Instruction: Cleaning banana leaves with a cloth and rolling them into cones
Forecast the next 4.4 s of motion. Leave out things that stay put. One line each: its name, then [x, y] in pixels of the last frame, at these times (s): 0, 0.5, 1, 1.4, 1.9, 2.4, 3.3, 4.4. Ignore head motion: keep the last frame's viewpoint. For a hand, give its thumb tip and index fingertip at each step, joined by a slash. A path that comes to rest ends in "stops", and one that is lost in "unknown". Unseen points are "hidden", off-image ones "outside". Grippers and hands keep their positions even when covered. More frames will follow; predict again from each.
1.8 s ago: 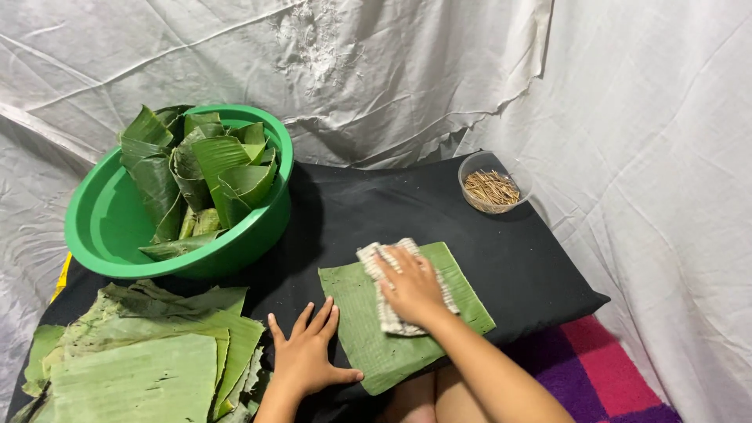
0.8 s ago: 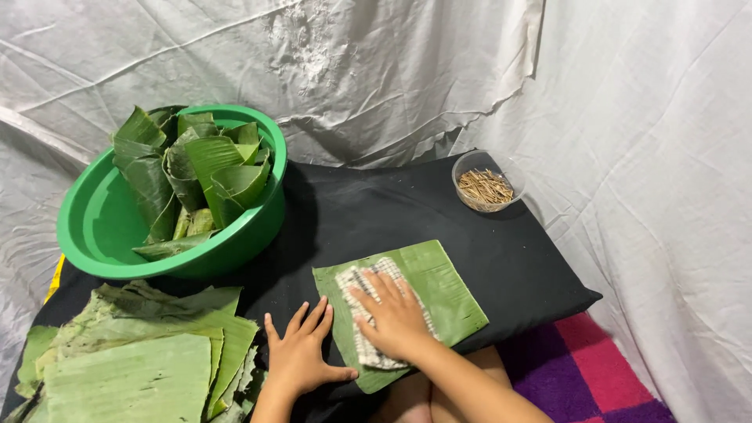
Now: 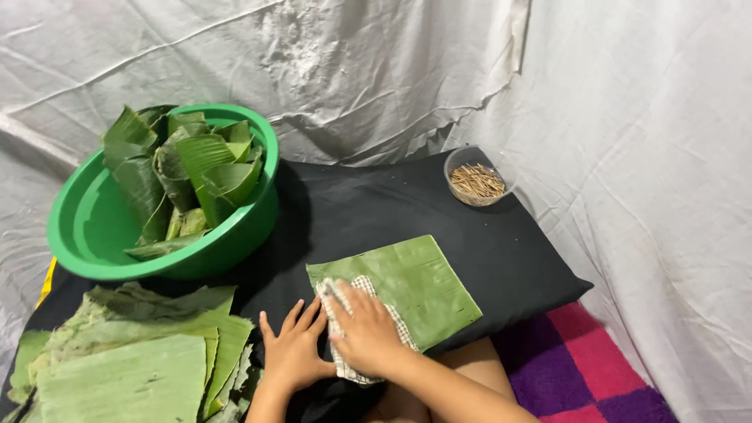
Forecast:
white checkered cloth: [362, 329] [429, 310] [361, 300] [373, 278] [423, 259] [377, 300] [373, 330] [401, 340]
left hand: [334, 367]/[327, 307] [352, 371]/[324, 303] [350, 373]/[324, 304] [350, 372]/[323, 303] [352, 372]/[323, 305] [352, 371]/[323, 304] [352, 371]/[323, 308] [358, 369]/[327, 308]
right hand: [331, 338]/[330, 294] [403, 319]/[397, 282] [346, 298]/[329, 276] [355, 278]/[339, 259] [406, 256]/[390, 237] [346, 306]/[341, 275] [342, 340]/[334, 306] [374, 351]/[370, 313]

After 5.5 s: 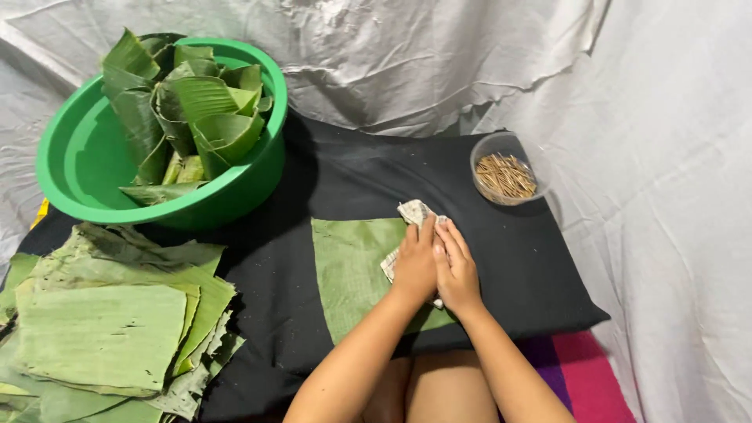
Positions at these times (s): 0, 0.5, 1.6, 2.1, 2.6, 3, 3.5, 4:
white checkered cloth: [416, 244] [303, 261] [307, 297] [419, 298] [313, 329] [390, 325] [377, 352] [347, 354]
left hand: [442, 250]/[440, 229] [327, 240]/[324, 229] [330, 280]/[331, 264] [448, 277]/[449, 268] [343, 305]/[347, 289] [414, 282]/[414, 269] [408, 332]/[413, 309] [380, 308]/[381, 288]
right hand: [437, 249]/[437, 227] [435, 247]/[427, 231] [455, 239]/[438, 228] [467, 236]/[446, 224] stops

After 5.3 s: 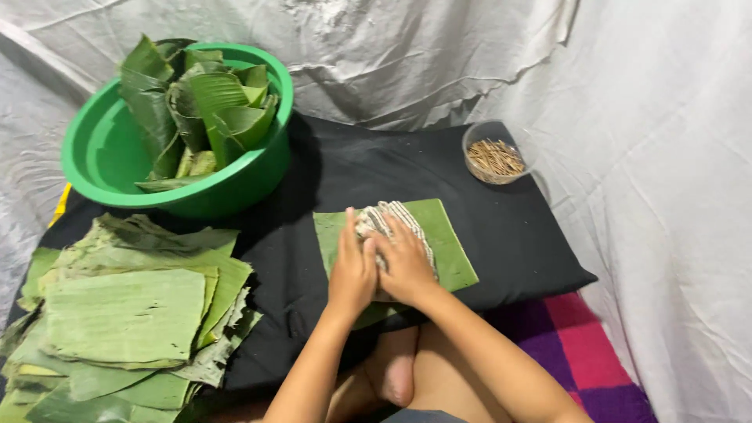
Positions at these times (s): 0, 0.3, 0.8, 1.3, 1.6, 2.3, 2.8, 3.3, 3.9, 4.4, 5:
white checkered cloth: [395, 244] [408, 246] [521, 242] [531, 249] [531, 249] [509, 230] [352, 232] [447, 206] [409, 240] [415, 238] [405, 249]
left hand: [368, 240]/[349, 209] [377, 262]/[357, 238] [385, 341]/[383, 282] [333, 272]/[338, 260] [312, 218]/[316, 211] [354, 298]/[345, 252] [353, 296]/[339, 245] [356, 293]/[341, 244] [356, 294]/[337, 254] stops
right hand: [373, 260]/[365, 233] [381, 253]/[373, 229] [496, 245]/[475, 234] [479, 269]/[457, 257] [472, 201]/[481, 168] [518, 227]/[500, 213] [337, 242]/[330, 222] [443, 208]/[431, 193] [404, 243]/[385, 241] [416, 228]/[399, 229] [385, 253]/[376, 242]

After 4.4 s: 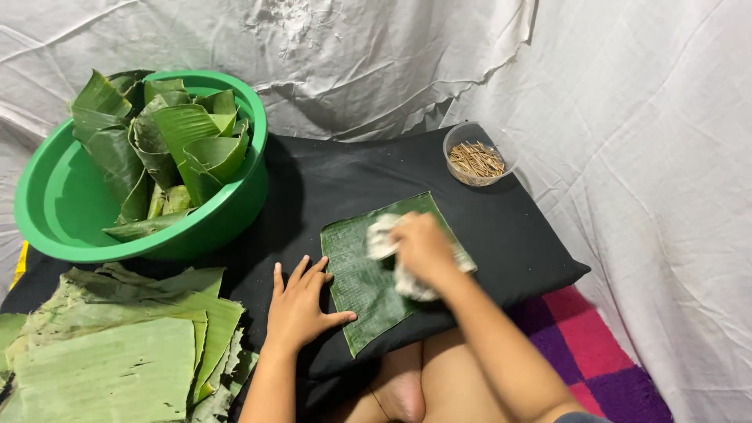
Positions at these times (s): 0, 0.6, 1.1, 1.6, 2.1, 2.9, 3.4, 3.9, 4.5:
white checkered cloth: [414, 255] [405, 267] [386, 276] [401, 262] [412, 242] [405, 216] [331, 245] [408, 241] [324, 282]
left hand: [354, 319]/[329, 282] [354, 318]/[330, 281] [353, 322]/[328, 280] [354, 331]/[327, 277] [367, 288]/[362, 268] [413, 222]/[411, 206] [339, 247]/[337, 228] [431, 238]/[426, 219] [347, 273]/[330, 252]
right hand: [409, 239]/[392, 242] [381, 269]/[370, 259] [365, 260]/[358, 245] [362, 269]/[363, 239] [390, 234]/[380, 218] [430, 208]/[416, 198] stops

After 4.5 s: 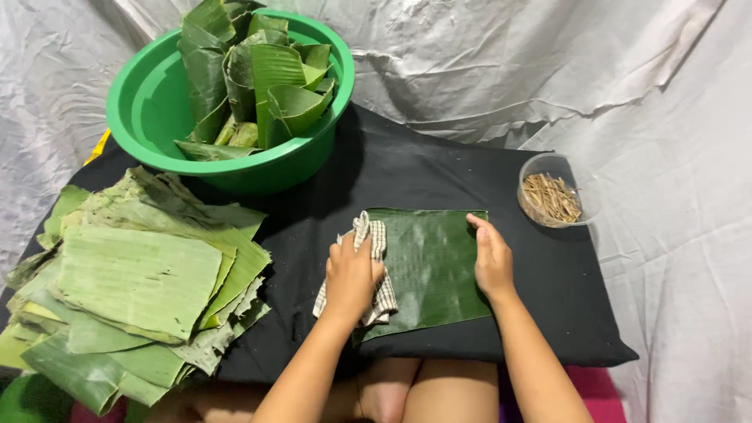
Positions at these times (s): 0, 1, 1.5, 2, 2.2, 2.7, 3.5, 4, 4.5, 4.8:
white checkered cloth: [357, 271] [366, 307] [458, 289] [353, 281] [396, 265] [421, 246] [446, 271] [356, 274] [449, 282] [401, 285]
left hand: [378, 266]/[369, 240] [376, 298]/[376, 278] [481, 284]/[471, 269] [357, 268]/[358, 246] [404, 245]/[402, 233] [432, 227]/[435, 215] [463, 254]/[465, 245] [364, 256]/[363, 242] [477, 274]/[461, 249] [423, 272]/[410, 253]
right hand: [484, 229]/[469, 216] [491, 227]/[472, 219] [507, 227]/[480, 218] [500, 228]/[475, 221] stops

